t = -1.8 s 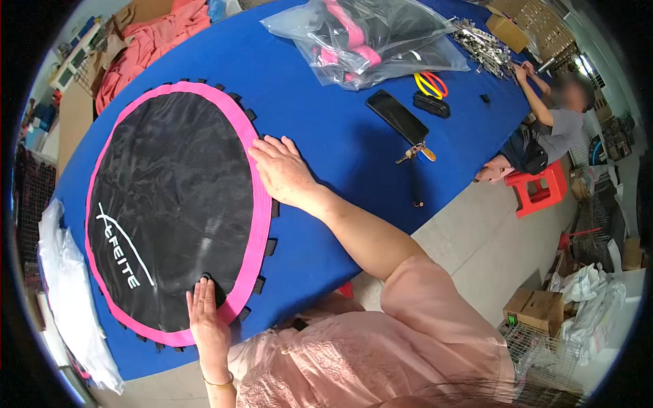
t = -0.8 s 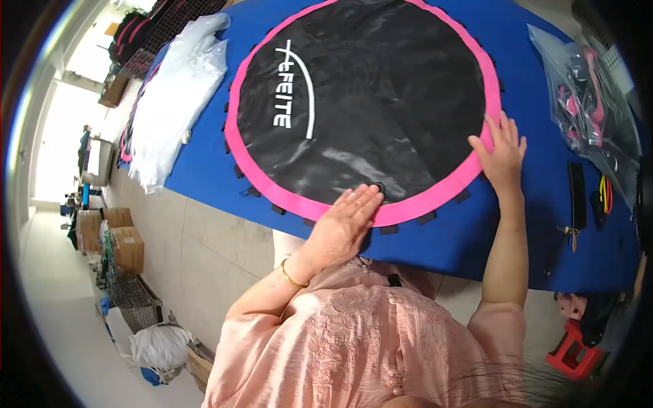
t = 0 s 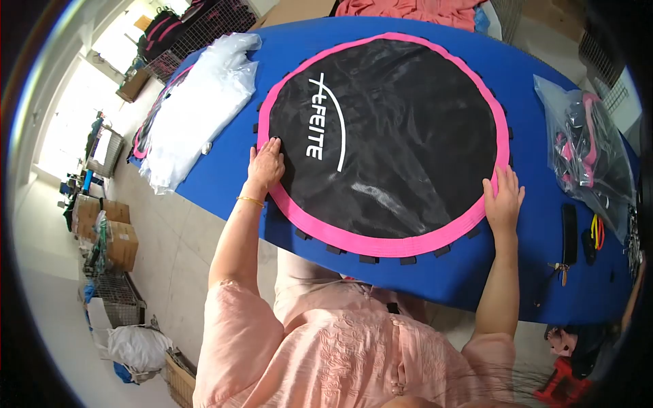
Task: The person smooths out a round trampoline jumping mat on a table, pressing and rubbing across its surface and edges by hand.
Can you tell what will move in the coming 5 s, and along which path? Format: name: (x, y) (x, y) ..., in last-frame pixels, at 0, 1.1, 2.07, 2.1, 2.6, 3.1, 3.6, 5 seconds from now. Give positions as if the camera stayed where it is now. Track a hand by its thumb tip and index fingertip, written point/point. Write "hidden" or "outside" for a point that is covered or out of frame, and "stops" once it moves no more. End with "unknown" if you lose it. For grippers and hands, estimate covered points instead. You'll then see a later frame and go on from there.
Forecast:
small black oval ring: (276, 141) (364, 171) (413, 186) stops
left hand: (280, 155)/(277, 138) (361, 196)/(366, 172) (346, 190)/(353, 164) (333, 187)/(337, 160) (292, 194)/(281, 176) stops
right hand: (488, 181)/(499, 166) (487, 178)/(499, 165) (493, 178)/(504, 164) (494, 178)/(506, 163) (403, 138)/(407, 116) (363, 103)/(361, 81) (418, 100)/(422, 80) (411, 187)/(406, 158)

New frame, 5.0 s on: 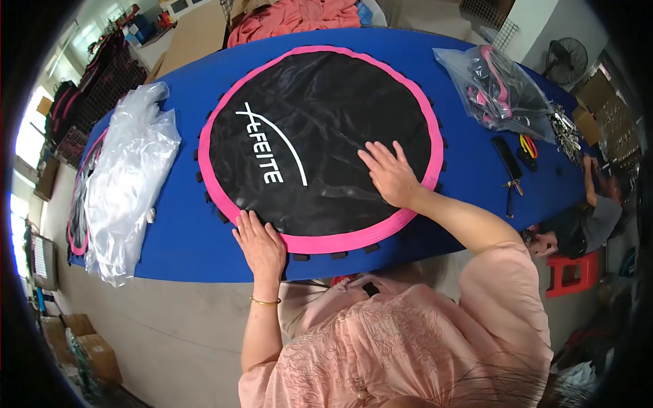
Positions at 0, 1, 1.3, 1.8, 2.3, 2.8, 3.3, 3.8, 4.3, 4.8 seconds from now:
left hand: (267, 225)/(250, 211) (267, 225)/(250, 212) (326, 225)/(315, 202) (285, 215)/(268, 193) (324, 236)/(305, 211) (288, 226)/(276, 207) (338, 230)/(328, 209) (312, 234)/(299, 214) (372, 237)/(369, 210) (308, 225)/(302, 202)
right hand: (373, 174)/(361, 151) (305, 174)/(304, 161) (387, 157)/(391, 141) (409, 181)/(405, 162) (375, 250)/(364, 225) (393, 234)/(379, 222) (371, 235)/(362, 216) (385, 227)/(373, 213) (421, 198)/(415, 188) (356, 220)/(351, 213)

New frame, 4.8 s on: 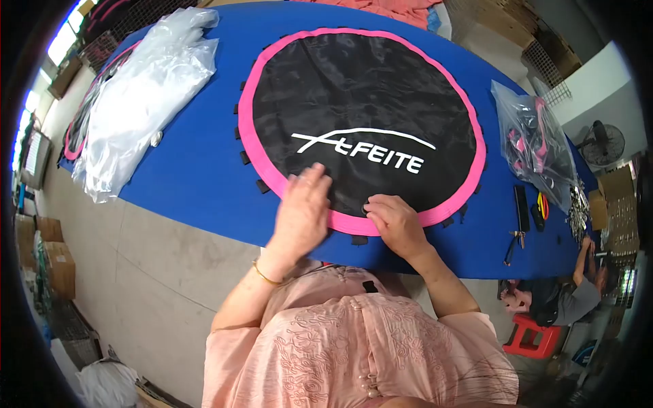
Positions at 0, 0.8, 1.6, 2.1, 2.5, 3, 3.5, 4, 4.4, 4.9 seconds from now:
left hand: (324, 202)/(327, 177) (294, 195)/(271, 168) stops
right hand: (372, 214)/(370, 206) (292, 126)/(271, 113) (293, 87)/(273, 79) (304, 141)/(279, 126) (307, 161)/(285, 148) (336, 203)/(315, 191) (378, 220)/(353, 211) (358, 211)/(335, 198) (324, 199)/(304, 184) (365, 182)/(342, 168)

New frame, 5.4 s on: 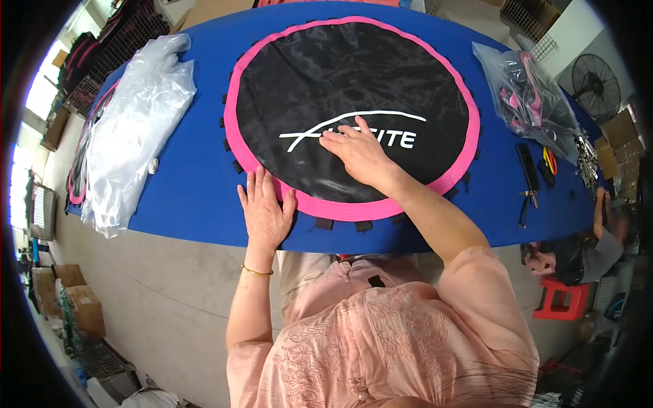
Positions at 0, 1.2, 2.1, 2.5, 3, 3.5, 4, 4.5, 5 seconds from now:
left hand: (290, 192)/(267, 172) (338, 208)/(329, 185) (339, 207)/(330, 181) (338, 207)/(330, 181) (339, 206)/(330, 181) (339, 207)/(330, 182) (339, 208)/(331, 182) (338, 208)/(326, 185) (339, 208)/(325, 185)
right hand: (348, 154)/(324, 141) (370, 192)/(351, 178) (387, 192)/(373, 174) (387, 186)/(373, 167) (434, 193)/(416, 179) (380, 188)/(365, 171) (360, 204)/(344, 185) (356, 209)/(341, 185) (353, 208)/(340, 186)

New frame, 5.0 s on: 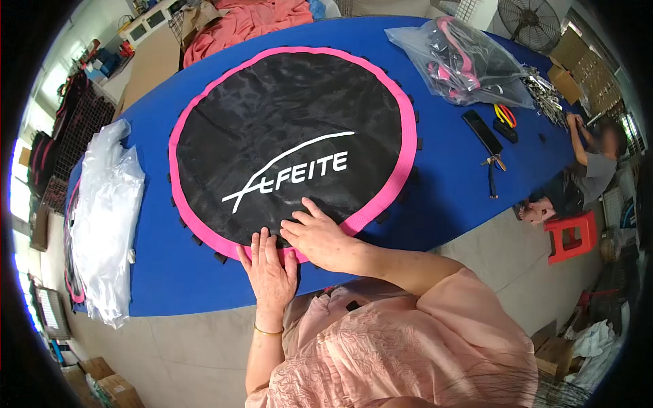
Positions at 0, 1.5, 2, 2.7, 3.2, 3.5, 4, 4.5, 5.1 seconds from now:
left hand: (291, 252)/(272, 235) (284, 257)/(272, 245) (287, 257)/(279, 245) stops
right hand: (306, 246)/(287, 230) (306, 248)/(280, 235) (315, 243)/(290, 231) (320, 242)/(299, 233) (310, 244)/(284, 230) (312, 242)/(288, 229) (322, 239)/(295, 229) (318, 240)/(296, 230) (308, 242)/(287, 229)

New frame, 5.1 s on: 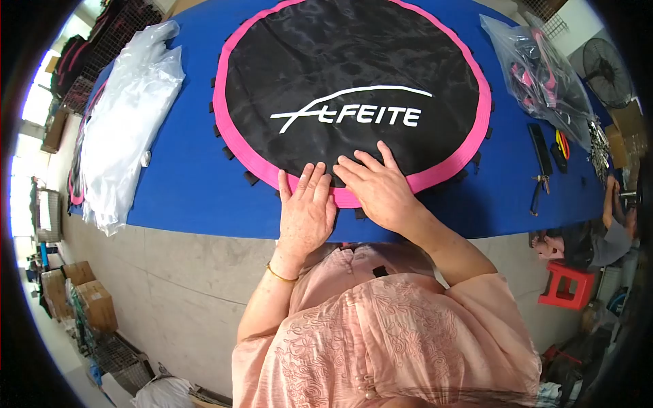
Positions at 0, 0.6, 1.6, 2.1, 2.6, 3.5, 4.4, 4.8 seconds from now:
right hand: (358, 188)/(340, 167) (376, 190)/(358, 175) (373, 192)/(350, 174) (374, 186)/(348, 170) (351, 164)/(329, 144) (373, 163)/(348, 146) (380, 191)/(356, 171) (389, 186)/(367, 171)

